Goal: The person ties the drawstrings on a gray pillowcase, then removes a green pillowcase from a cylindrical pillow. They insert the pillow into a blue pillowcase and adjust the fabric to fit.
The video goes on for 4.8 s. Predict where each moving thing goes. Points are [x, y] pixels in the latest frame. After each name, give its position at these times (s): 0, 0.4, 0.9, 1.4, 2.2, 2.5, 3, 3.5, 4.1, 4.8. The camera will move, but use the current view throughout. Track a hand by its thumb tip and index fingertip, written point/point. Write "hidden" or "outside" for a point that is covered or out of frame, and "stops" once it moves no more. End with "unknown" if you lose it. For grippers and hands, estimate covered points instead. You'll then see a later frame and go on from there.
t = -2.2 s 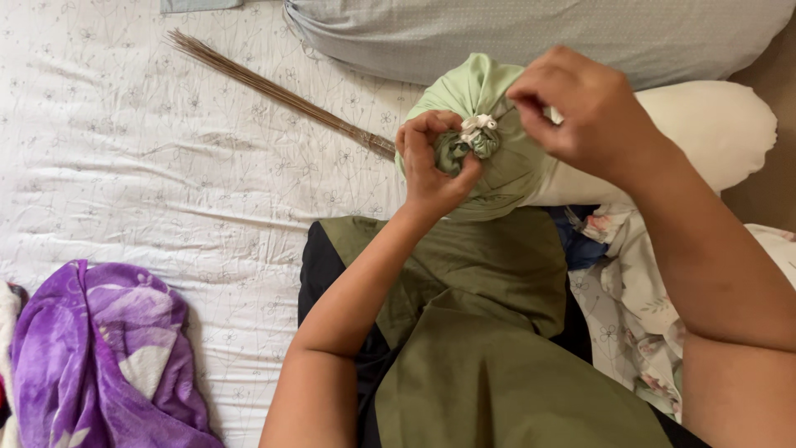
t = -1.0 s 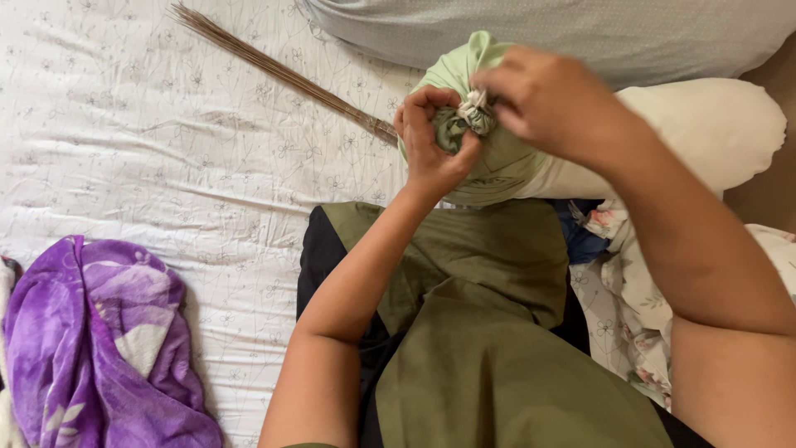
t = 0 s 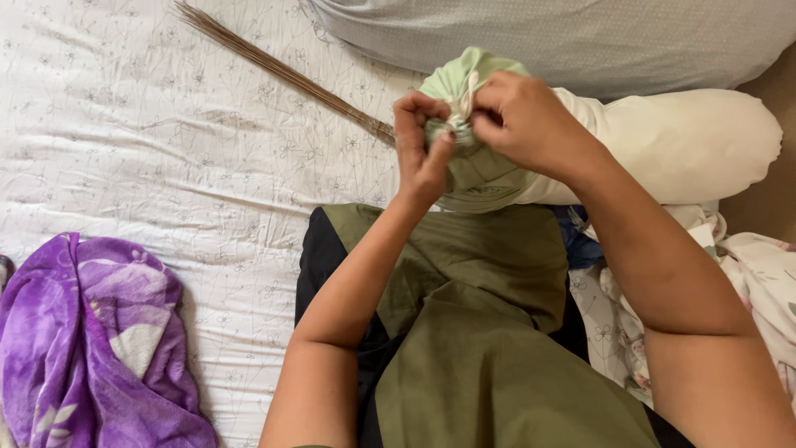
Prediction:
light green drawstring pillowcase: [473, 143] [470, 146] [471, 146] [469, 151] [475, 149] [477, 149] [486, 120] [509, 121] [492, 146] [479, 133]
white cylindrical bolster pillow: [616, 147] [609, 146] [612, 148] [610, 146] [619, 147] [622, 148] [613, 148] [615, 153] [633, 152] [631, 155]
left hand: [450, 133]/[434, 100] [442, 139]/[432, 99] [446, 139]/[442, 103] [438, 126]/[446, 111] [430, 136]/[437, 129] [427, 120]/[433, 122] [460, 105]/[447, 53] [504, 110]/[470, 65] [485, 85]/[484, 69] outside
right hand: [476, 124]/[473, 113] [466, 119]/[467, 115] [462, 124]/[464, 114] [457, 127]/[460, 118] [461, 138]/[465, 130] [478, 145]/[479, 145] [491, 175]/[486, 178] outside [503, 97]/[506, 77] [533, 83]/[547, 76]

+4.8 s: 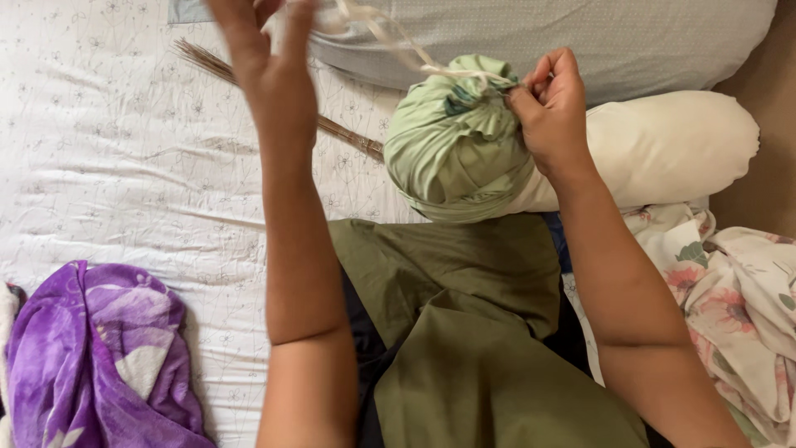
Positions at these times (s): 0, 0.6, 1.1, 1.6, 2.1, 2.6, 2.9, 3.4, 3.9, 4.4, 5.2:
light green drawstring pillowcase: [458, 143] [416, 147] [386, 154] [406, 134] [376, 86] [212, 5] [420, 136] [495, 55] [422, 106] [441, 116] [582, 143]
white cylindrical bolster pillow: [603, 156] [583, 158] [570, 174] [577, 161] [582, 176] [548, 173] [568, 176] stops
left hand: [316, 9]/outside [316, 56]/[316, 36] [361, 74]/[313, 13] [445, 150]/[411, 101] [336, 99]/[328, 73] outside [356, 31]/[356, 20] [286, 146]/[252, 100] [444, 114]/[452, 75] [406, 142]/[398, 61] [447, 134]/[439, 76]
right hand: [509, 92]/[521, 84] [503, 133]/[496, 51] [509, 161]/[510, 158] [538, 148]/[542, 145] [531, 179]/[538, 178] [482, 167]/[492, 131] [463, 117]/[495, 35] [669, 33]/outside [522, 106]/[532, 67] [571, 99]/[588, 48] outside

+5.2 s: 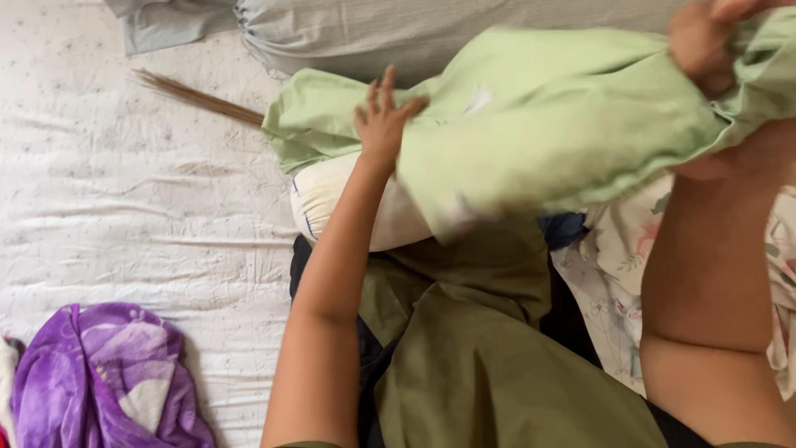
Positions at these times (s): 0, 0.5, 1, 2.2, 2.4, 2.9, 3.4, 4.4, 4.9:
light green drawstring pillowcase: [535, 124] [623, 113] [753, 250] [717, 242] stops
blue patterned pillowcase: [565, 230] [565, 230] [560, 230] [625, 223] [642, 150] [474, 153] [426, 122] [389, 101] [432, 101]
left hand: [420, 132]/[404, 77] [585, 102]/[583, 51] [548, 212]/[556, 185] [642, 157]/[646, 161] [618, 70]/[631, 64] [464, 130]/[452, 108] [396, 87]/[393, 61] [142, 44]/[117, 28] [357, 77]/[358, 77]
right hand: outside [695, 141]/[740, 98] [768, 235]/outside [650, 245]/[662, 205] [682, 192]/[705, 144] [492, 164]/[500, 132] [445, 122]/[458, 110] unknown

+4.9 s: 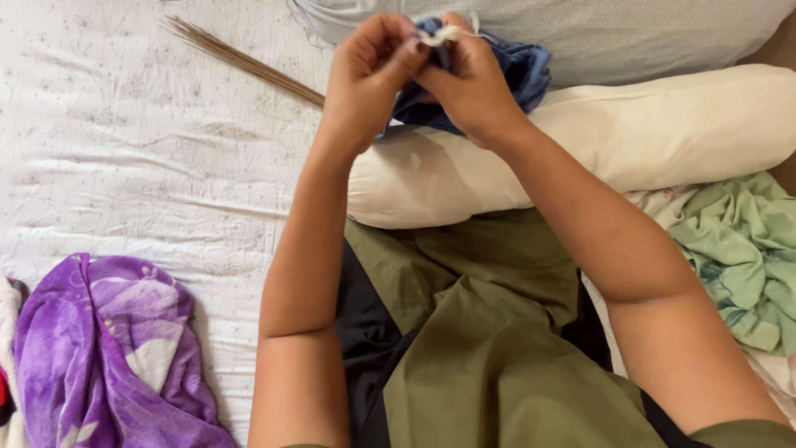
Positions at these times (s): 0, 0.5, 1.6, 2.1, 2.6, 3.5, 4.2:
white cylindrical bolster pillow: [560, 143] [560, 143] [545, 158] [550, 161] [535, 175] [506, 266] [521, 285]
blue patterned pillowcase: [485, 77] [432, 69] [280, 68] [353, 56] [333, 74] [358, 59] [334, 121]
left hand: [412, 40]/[412, 41] [325, 66]/[314, 58] [313, 83]/[313, 76] [284, 114]/[288, 88] [344, 180]/[335, 182] [341, 152]/[343, 147] [394, 162]/[382, 149]

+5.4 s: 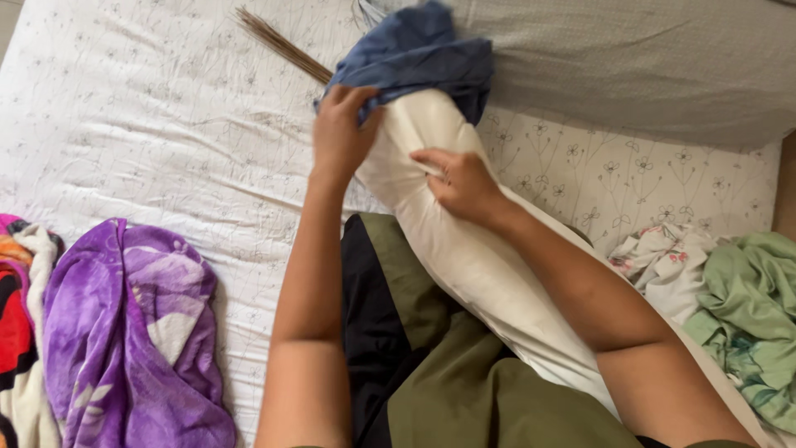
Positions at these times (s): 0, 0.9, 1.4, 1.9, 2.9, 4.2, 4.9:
white cylindrical bolster pillow: [522, 268] [518, 268] [533, 280] [540, 275] [501, 278] [525, 283] [508, 276]
blue patterned pillowcase: [410, 62] [394, 55] [390, 114] [368, 130] [375, 101] [373, 143] [377, 109]
left hand: [371, 109]/[362, 85] [379, 100]/[370, 85] [461, 189]/[456, 188] [438, 191]/[437, 182] [355, 121]/[358, 113] [423, 222]/[411, 209] [402, 130]/[382, 124]
right hand: [430, 172]/[409, 150] [443, 173]/[424, 153] [393, 168]/[389, 148] [486, 146]/[480, 153] [414, 233]/[396, 211] [453, 185]/[452, 176] [435, 191]/[422, 153]

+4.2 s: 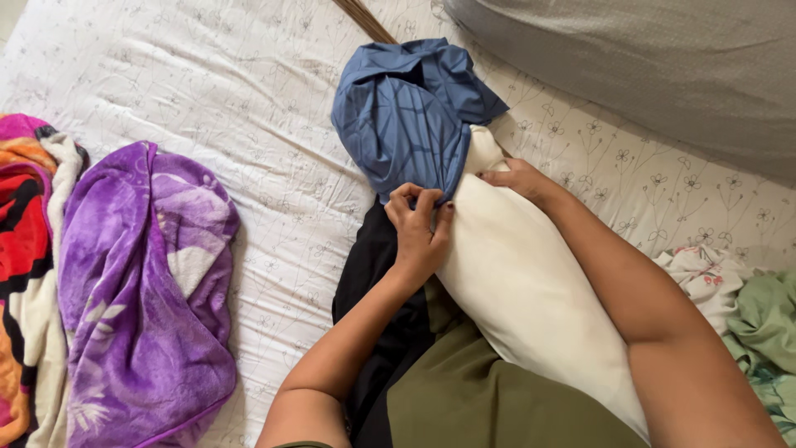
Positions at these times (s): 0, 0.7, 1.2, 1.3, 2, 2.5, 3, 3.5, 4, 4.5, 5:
white cylindrical bolster pillow: [535, 286] [525, 277] [535, 298] [536, 292] [558, 249] [528, 278] [520, 290] [528, 289] [561, 251] [507, 249] [522, 239]
blue patterned pillowcase: [410, 118] [419, 83] [427, 122] [425, 121] [422, 73] [399, 89] [398, 102] [396, 105] [464, 34] [411, 95] [426, 52]
left hand: [447, 208]/[438, 193] [441, 110]/[421, 101] [504, 205]/[497, 202] [485, 193]/[476, 199] [470, 190]/[460, 175] [422, 138]/[407, 124] [457, 179]/[448, 191] [469, 202]/[447, 208] [428, 133]/[413, 108] [431, 59]/[424, 45] [462, 124]/[442, 80]
right hand: [479, 176]/[478, 167] [466, 179]/[458, 137] [426, 194]/[418, 170] [443, 209]/[433, 189] [525, 145]/[540, 112] [435, 226]/[426, 177] [447, 201]/[443, 194] [474, 163]/[474, 161] [482, 75]/[473, 64] [491, 164]/[494, 156] [528, 129]/[534, 130]

